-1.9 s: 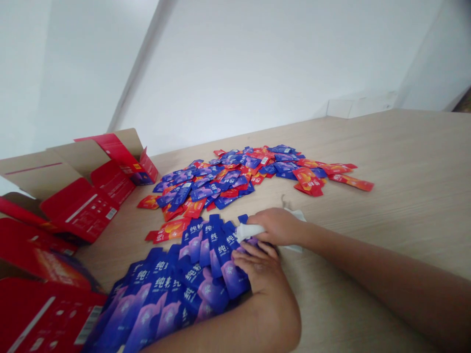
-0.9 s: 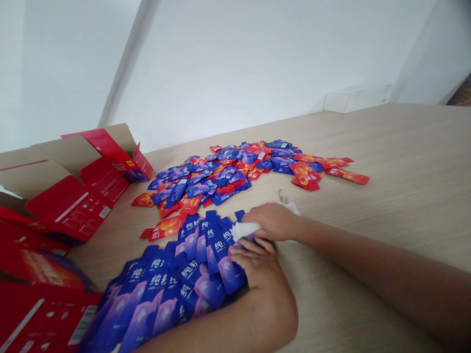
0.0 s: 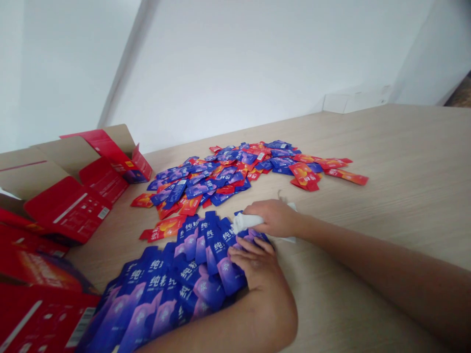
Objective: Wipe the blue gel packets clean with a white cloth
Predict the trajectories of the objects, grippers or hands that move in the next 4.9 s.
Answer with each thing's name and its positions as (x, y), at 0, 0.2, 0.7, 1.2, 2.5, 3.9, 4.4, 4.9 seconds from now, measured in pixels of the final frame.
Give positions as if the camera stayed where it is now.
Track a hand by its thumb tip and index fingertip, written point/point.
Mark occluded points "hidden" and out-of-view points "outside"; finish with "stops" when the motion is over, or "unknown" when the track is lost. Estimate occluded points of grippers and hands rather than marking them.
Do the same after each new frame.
right hand: (253, 230)/(246, 220) (253, 232)/(247, 223) (251, 234)/(247, 225) (251, 235)/(249, 228) (256, 227)/(250, 218) (255, 223)/(252, 217) stops

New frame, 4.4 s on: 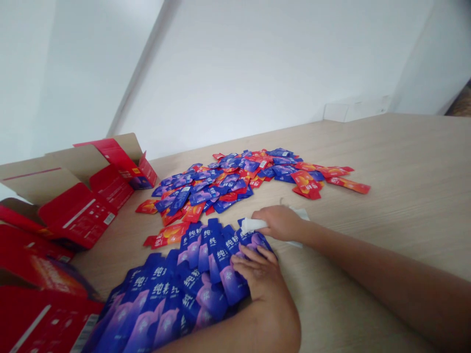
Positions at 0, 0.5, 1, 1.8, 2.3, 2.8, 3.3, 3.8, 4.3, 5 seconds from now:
white cloth: (255, 225) (255, 222) (255, 221) (252, 227) (250, 231) (250, 233) (250, 230) (252, 227) (250, 232) (253, 226)

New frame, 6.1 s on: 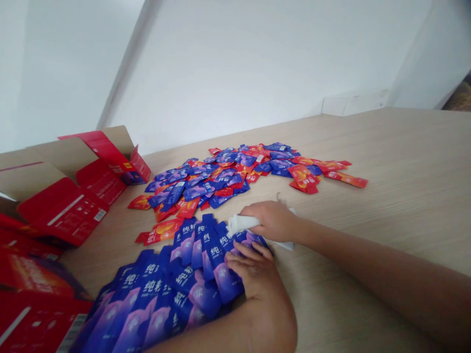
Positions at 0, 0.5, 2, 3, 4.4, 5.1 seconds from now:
white cloth: (244, 224) (243, 224) (249, 220) (248, 222) (243, 236) (250, 219)

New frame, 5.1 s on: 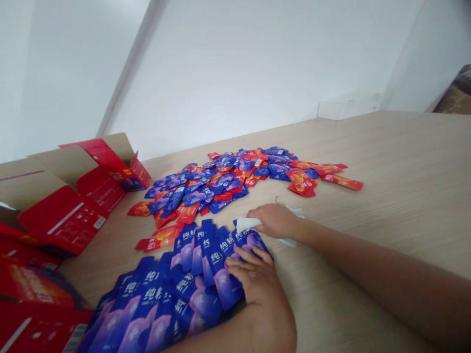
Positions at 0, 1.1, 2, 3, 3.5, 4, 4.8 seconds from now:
white cloth: (249, 224) (249, 221) (247, 226) (249, 225) (246, 231) (247, 232) (244, 235)
right hand: (255, 230)/(250, 224) (255, 227)/(249, 220) (255, 232)/(249, 225) (257, 231)/(250, 224) (255, 237)/(248, 228) (255, 238)/(247, 230) (253, 241)/(243, 231)

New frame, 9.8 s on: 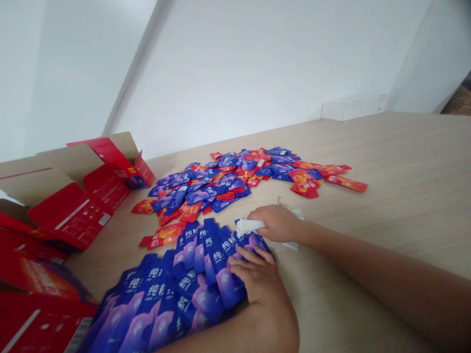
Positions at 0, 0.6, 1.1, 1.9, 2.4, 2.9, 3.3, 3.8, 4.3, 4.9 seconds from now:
white cloth: (250, 226) (250, 226) (253, 224) (249, 232) (248, 232) (247, 234) (246, 241) (244, 244) (244, 244) (247, 237)
right hand: (258, 231)/(250, 225) (257, 234)/(251, 229) (260, 231)/(253, 225) (257, 238)/(252, 233) (256, 237)/(252, 233) (257, 239)/(251, 234) (255, 244)/(249, 239) (254, 246)/(249, 241) (256, 246)/(250, 241) (257, 242)/(251, 237)

